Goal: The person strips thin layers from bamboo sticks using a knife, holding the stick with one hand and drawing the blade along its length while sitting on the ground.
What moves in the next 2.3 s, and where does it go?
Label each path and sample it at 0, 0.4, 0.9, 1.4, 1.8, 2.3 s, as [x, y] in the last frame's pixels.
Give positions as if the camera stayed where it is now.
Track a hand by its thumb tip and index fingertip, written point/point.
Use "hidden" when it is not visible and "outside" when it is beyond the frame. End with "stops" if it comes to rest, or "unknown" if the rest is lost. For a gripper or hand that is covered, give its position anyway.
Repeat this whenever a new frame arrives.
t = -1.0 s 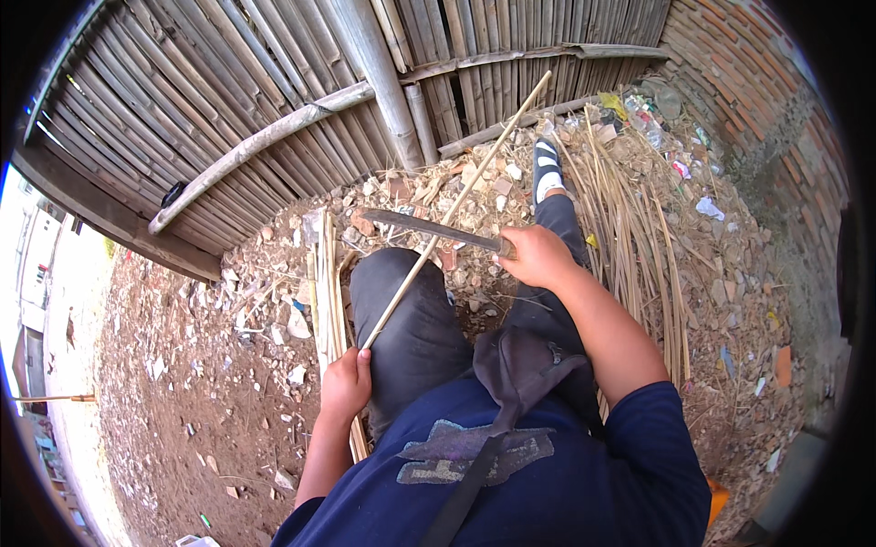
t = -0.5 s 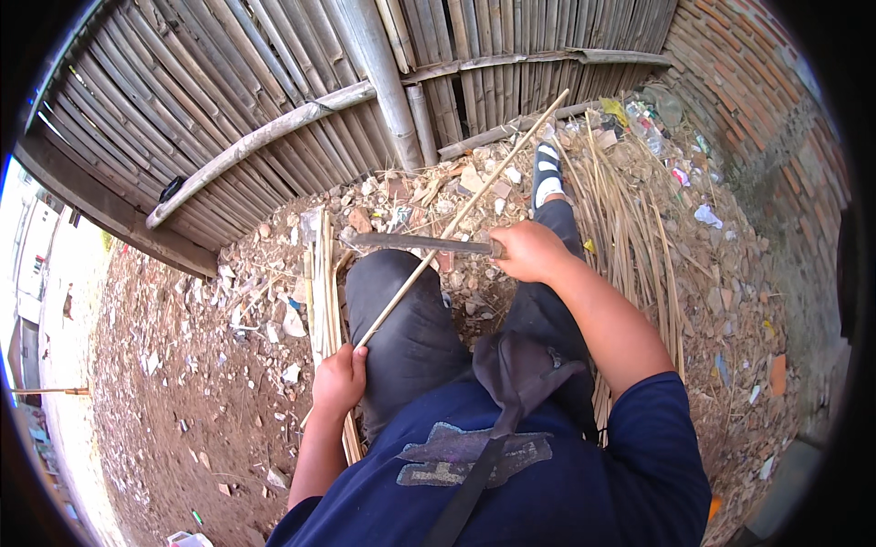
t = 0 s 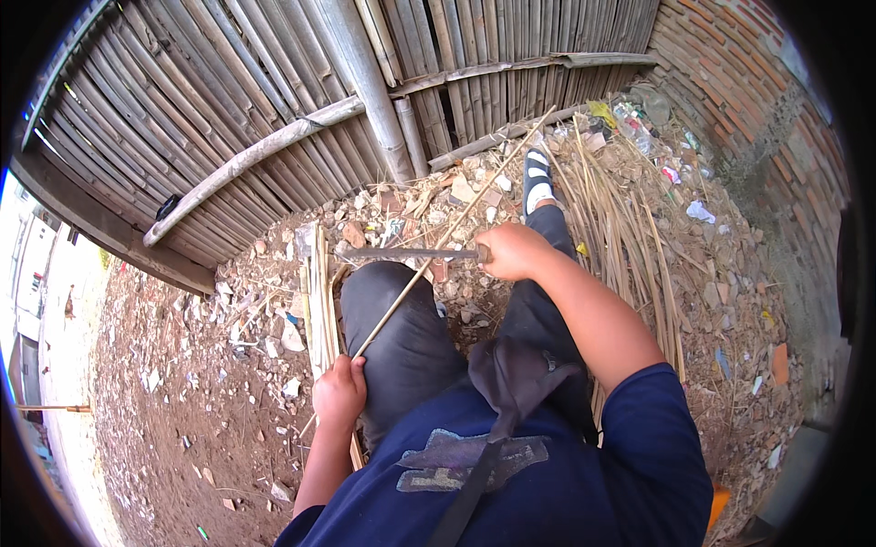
long dark-bladed knife: [419, 253] [424, 248] [444, 229] [456, 227] [445, 248] [457, 208]
right hand: [489, 264]/[488, 250] [492, 267]/[490, 253] [493, 256]/[495, 244] [509, 252]/[514, 229] [502, 269]/[507, 254] [510, 248]/[515, 230]

